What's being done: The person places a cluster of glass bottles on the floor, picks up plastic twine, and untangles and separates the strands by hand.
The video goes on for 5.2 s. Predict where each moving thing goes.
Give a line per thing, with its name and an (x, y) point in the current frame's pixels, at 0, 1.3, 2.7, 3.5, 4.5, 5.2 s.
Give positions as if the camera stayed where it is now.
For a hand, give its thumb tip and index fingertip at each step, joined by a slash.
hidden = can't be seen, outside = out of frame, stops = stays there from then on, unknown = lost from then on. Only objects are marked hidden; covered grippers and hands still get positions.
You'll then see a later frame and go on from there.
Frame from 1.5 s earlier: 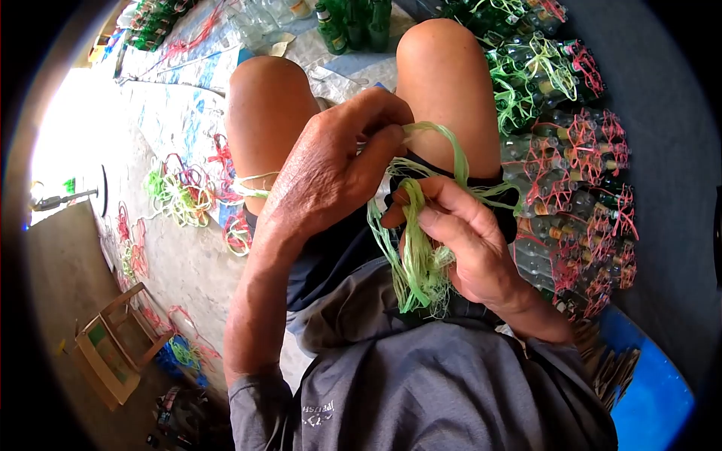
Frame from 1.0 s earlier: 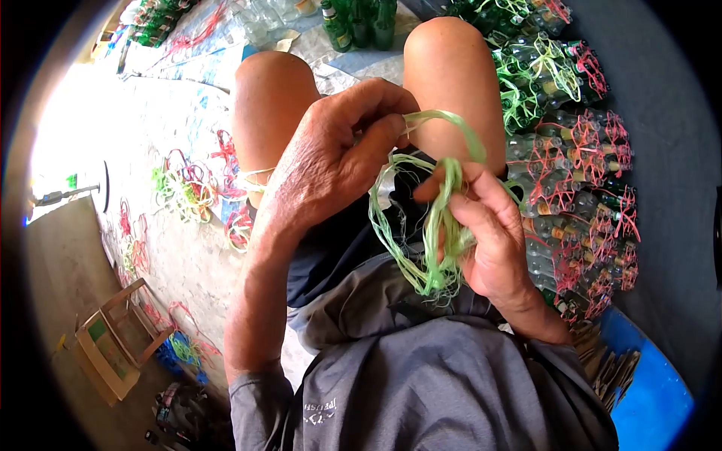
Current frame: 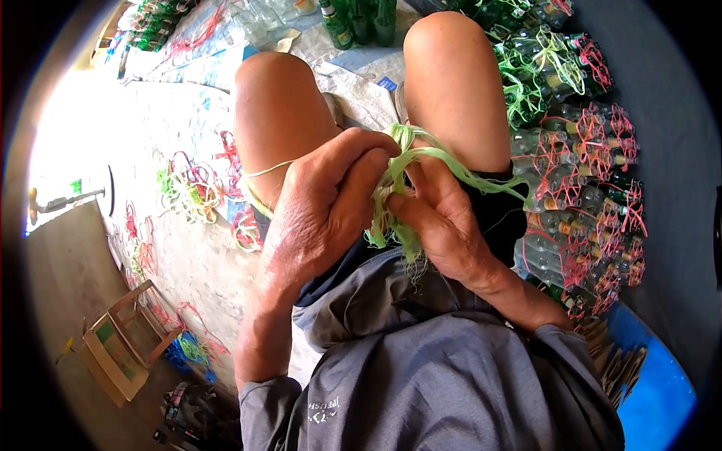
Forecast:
light green plastic twine: (397, 175) (401, 201) (423, 169) (522, 95) (531, 186) (520, 150)
left hand: (381, 153)/(393, 151) (359, 185)/(357, 170) (370, 177)/(364, 154) (360, 180)/(347, 190) (204, 98)/(229, 114) (105, 150)/(121, 142)
right hand: (395, 197)/(386, 143) (459, 241)/(455, 203) (476, 158)/(476, 147) (668, 108)/(667, 113) (627, 172)/(620, 171) (627, 162)/(620, 156)

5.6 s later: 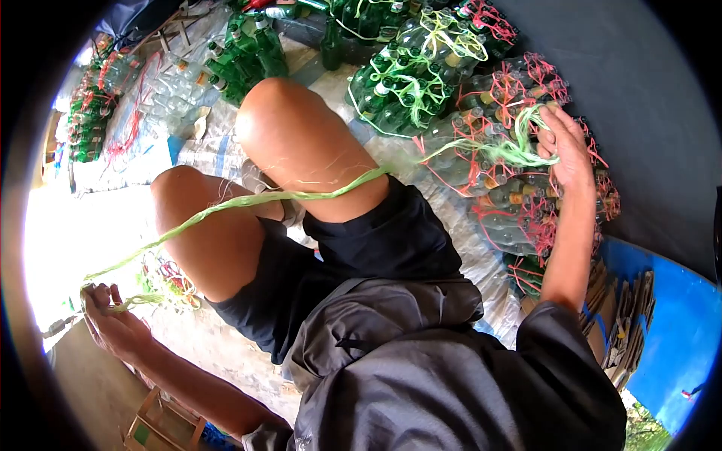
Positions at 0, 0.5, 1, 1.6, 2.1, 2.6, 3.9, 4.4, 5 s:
light green plastic twine: (367, 178) (328, 197) (342, 172) (216, 183) (253, 230) (247, 190) (196, 213) (172, 212) (236, 181)
left hand: (85, 293)/(90, 282) (211, 233)/(197, 209) (284, 209)/(278, 199) (162, 226)/(160, 200) (192, 252)/(184, 252) (119, 234)/(131, 231) (112, 254)/(119, 252) (83, 260)/(90, 256) (145, 211)/(157, 197)
right hand: (543, 109)/(542, 113) (448, 159)/(444, 150) (458, 127)/(451, 132) (371, 182)/(362, 118) (391, 192)/(398, 200) (406, 172)/(412, 182) (431, 142)/(447, 158) (438, 140)/(448, 158) (413, 153)/(430, 175)

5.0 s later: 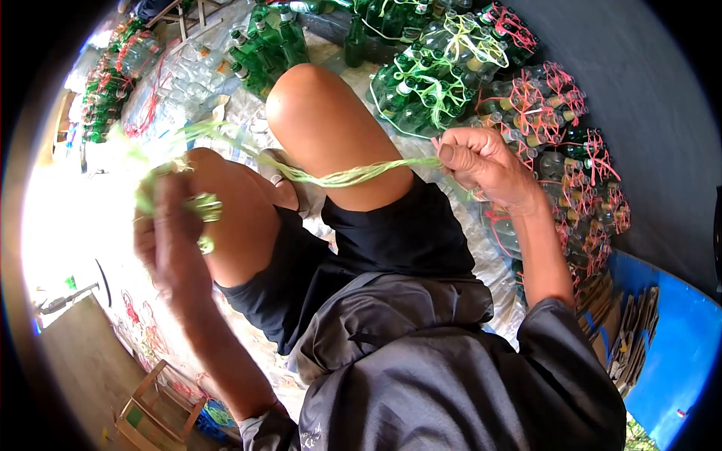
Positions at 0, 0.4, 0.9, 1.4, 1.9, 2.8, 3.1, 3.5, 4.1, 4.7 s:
light green plastic twine: (265, 160) (309, 154) (268, 176) (265, 178) (270, 174) (228, 129) (205, 155) (225, 153) (202, 183) (218, 175)
left hand: (165, 184)/(179, 171) (334, 176)/(340, 172) (253, 160)/(253, 159) (241, 159)/(227, 154) (257, 152)/(256, 142) (207, 158)/(221, 154) (188, 186)/(200, 175) (213, 192)/(220, 175) (211, 211)/(219, 188) (203, 227)/(207, 204)
right hand: (441, 148)/(454, 172) (393, 155)/(406, 178) (439, 158)/(449, 176) (464, 161)/(472, 177) (480, 164)/(485, 181) (466, 204)/(473, 214) (476, 216)/(482, 214) (398, 168)/(402, 150) (476, 181)/(476, 168) (445, 178)/(441, 171)

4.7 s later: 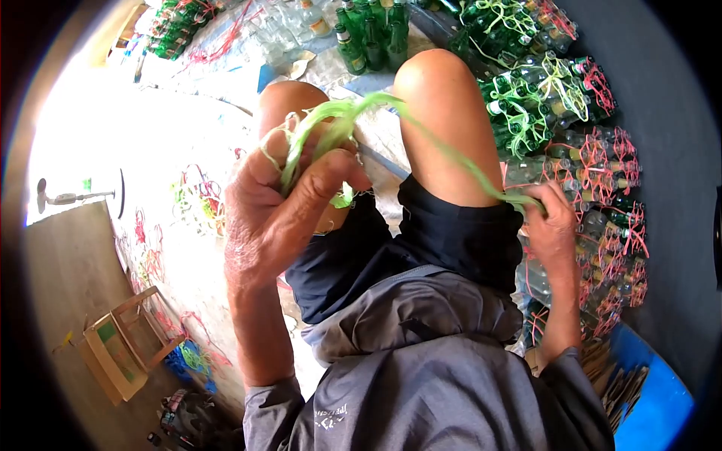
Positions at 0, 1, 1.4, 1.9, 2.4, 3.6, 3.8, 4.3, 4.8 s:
light green plastic twine: (338, 116) (325, 130) (408, 203) (424, 230) (401, 171) (353, 245) (359, 229) (378, 218) (260, 250)
left hand: (346, 156)/(349, 136) (295, 144)/(313, 134) (399, 221)/(386, 210) (397, 249)/(384, 244) (296, 201)/(289, 205) (329, 257)/(318, 254) (312, 249)/(302, 249) (295, 248)/(285, 248) (351, 260)/(340, 251)
right hand: (529, 203)/(529, 196) (470, 243)/(470, 239) (550, 215)/(548, 173) (414, 245)/(426, 229) (566, 165)/(560, 186) (373, 245)/(382, 254) (454, 210)/(461, 232) (597, 179)/(590, 193) (360, 257)/(344, 230)

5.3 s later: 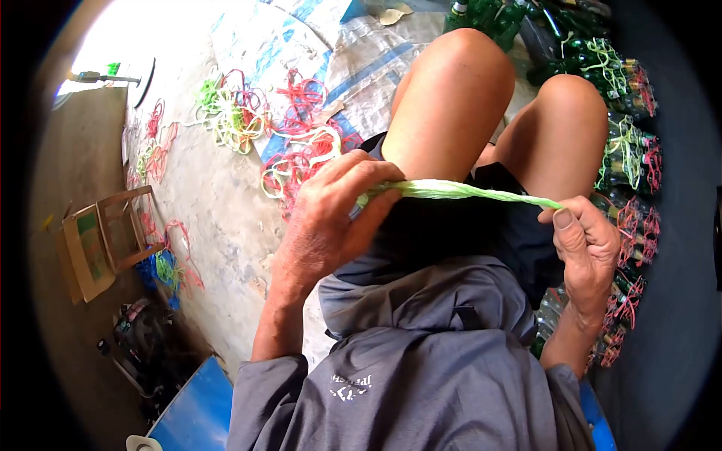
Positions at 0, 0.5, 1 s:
light green plastic twine: (434, 189) (458, 188) (509, 194)
left hand: (388, 192)/(398, 175) (419, 183)/(437, 157) (470, 194)/(481, 184)
right hand: (557, 209)/(547, 223) (564, 216)/(546, 229) (574, 202)/(552, 224)

